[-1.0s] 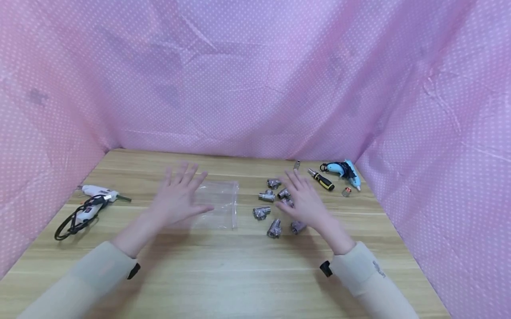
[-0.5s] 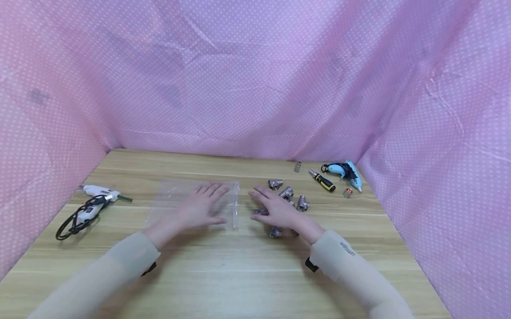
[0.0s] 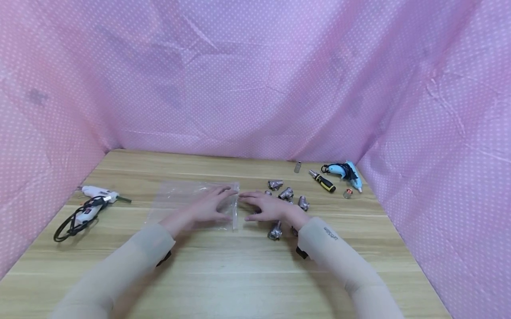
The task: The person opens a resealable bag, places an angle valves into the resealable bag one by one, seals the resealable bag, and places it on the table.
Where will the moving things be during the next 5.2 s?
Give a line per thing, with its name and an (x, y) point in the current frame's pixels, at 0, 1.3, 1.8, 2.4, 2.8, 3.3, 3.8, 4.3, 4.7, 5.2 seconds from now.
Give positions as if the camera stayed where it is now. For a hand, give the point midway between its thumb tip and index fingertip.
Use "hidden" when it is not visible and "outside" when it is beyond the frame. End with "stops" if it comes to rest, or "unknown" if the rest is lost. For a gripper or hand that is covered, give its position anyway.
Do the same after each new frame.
left hand: (233, 206) (219, 208) (205, 199) (211, 196) (216, 193) (215, 195) (216, 196) (227, 190) (222, 193) (217, 192)
right hand: (239, 211) (234, 211) (238, 211) (240, 212) (241, 216) (245, 215) (247, 214) (246, 214) (247, 213) (254, 211)

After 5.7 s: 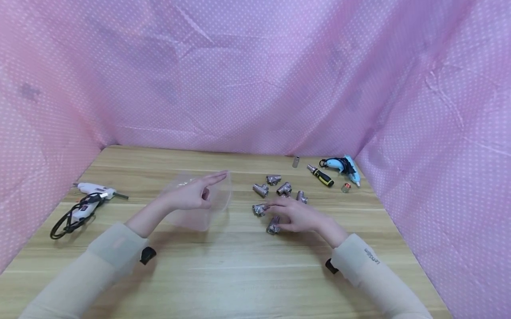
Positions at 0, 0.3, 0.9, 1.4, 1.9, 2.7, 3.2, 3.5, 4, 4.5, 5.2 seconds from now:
clear resealable plastic bag: (198, 202) (200, 202) (202, 203) (204, 205) (208, 208) (215, 201) (214, 198) (215, 198) (218, 198) stops
silver angle valve: (274, 227) (276, 228) (257, 212) (238, 200) (239, 204) (219, 215) (218, 212) (217, 212) (219, 212) (220, 216) (219, 217)
silver angle valve: (260, 209) (260, 209) (260, 209) (260, 209) (260, 209) (260, 209) (260, 209) (260, 209) (260, 208) (265, 206) (268, 186)
left hand: (216, 190) (218, 190) (221, 192) (225, 194) (223, 194) (219, 186) (219, 182) (223, 181) (223, 178) (224, 187) (226, 188)
right hand: (268, 222) (273, 231) (255, 215) (235, 204) (242, 199) (259, 190) (261, 202) (259, 208) (258, 210) (264, 208) (267, 187)

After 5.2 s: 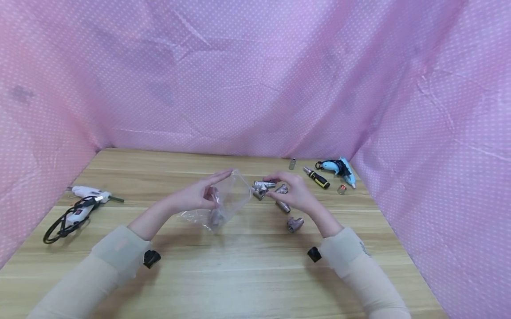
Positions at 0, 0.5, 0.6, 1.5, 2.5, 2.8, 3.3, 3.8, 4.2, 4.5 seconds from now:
silver angle valve: (264, 187) (242, 188) (241, 188) (222, 206) stops
silver angle valve: (295, 225) (295, 225) (295, 225) (295, 225) (295, 225) (295, 225) (294, 223) (291, 206) (276, 187) (259, 178)
left hand: (222, 190) (221, 187) (221, 187) (218, 185) (212, 184) stops
right hand: (263, 189) (240, 189) (239, 189) (245, 185) (291, 204) (296, 218) (291, 226) (286, 208) (271, 190) (252, 178)

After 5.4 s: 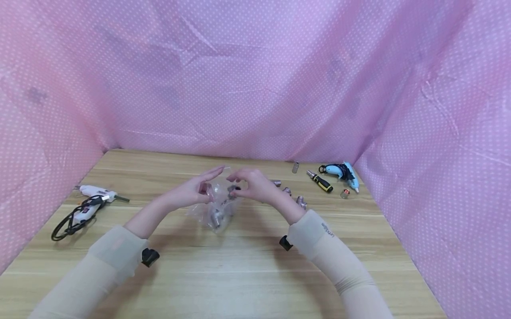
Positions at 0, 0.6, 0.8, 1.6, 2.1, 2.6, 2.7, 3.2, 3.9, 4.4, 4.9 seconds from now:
silver angle valve: (234, 191) (230, 208) (230, 208) (230, 207) (230, 208) (230, 207) (230, 207) (230, 207) (231, 207) (232, 208) hidden
silver angle valve: (260, 194) (260, 194) (260, 194) (260, 195) (261, 194) (264, 188) (265, 186) (270, 181) (254, 172) (232, 189) (223, 204)
right hand: (226, 187) (250, 182) (257, 184) (257, 197) (257, 196) (258, 192) (259, 191) (265, 181) (247, 173) (225, 190) (232, 189)

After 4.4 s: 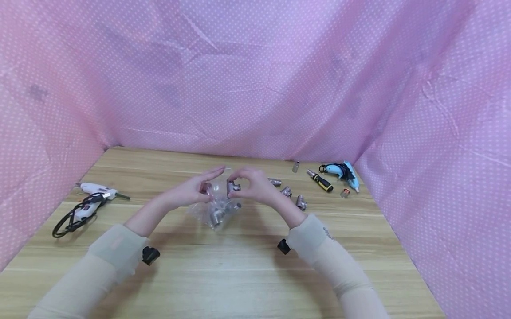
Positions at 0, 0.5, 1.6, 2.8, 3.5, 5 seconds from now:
silver angle valve: (233, 188) (224, 203) stops
silver angle valve: hidden hidden (286, 206) (284, 202) (274, 186) (225, 214)
right hand: (225, 188) (233, 187) (285, 209) (280, 205) (269, 189) (227, 193)

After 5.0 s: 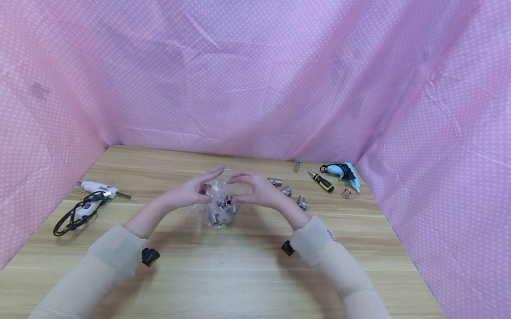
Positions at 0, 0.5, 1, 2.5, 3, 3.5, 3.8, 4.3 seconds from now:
silver angle valve: (302, 202) (302, 202) (302, 202) (296, 190) (282, 179) (246, 184) (231, 192) (228, 204)
right hand: (228, 193) (266, 184) (296, 198) (294, 191) (279, 179) (242, 184) (226, 192) (226, 193)

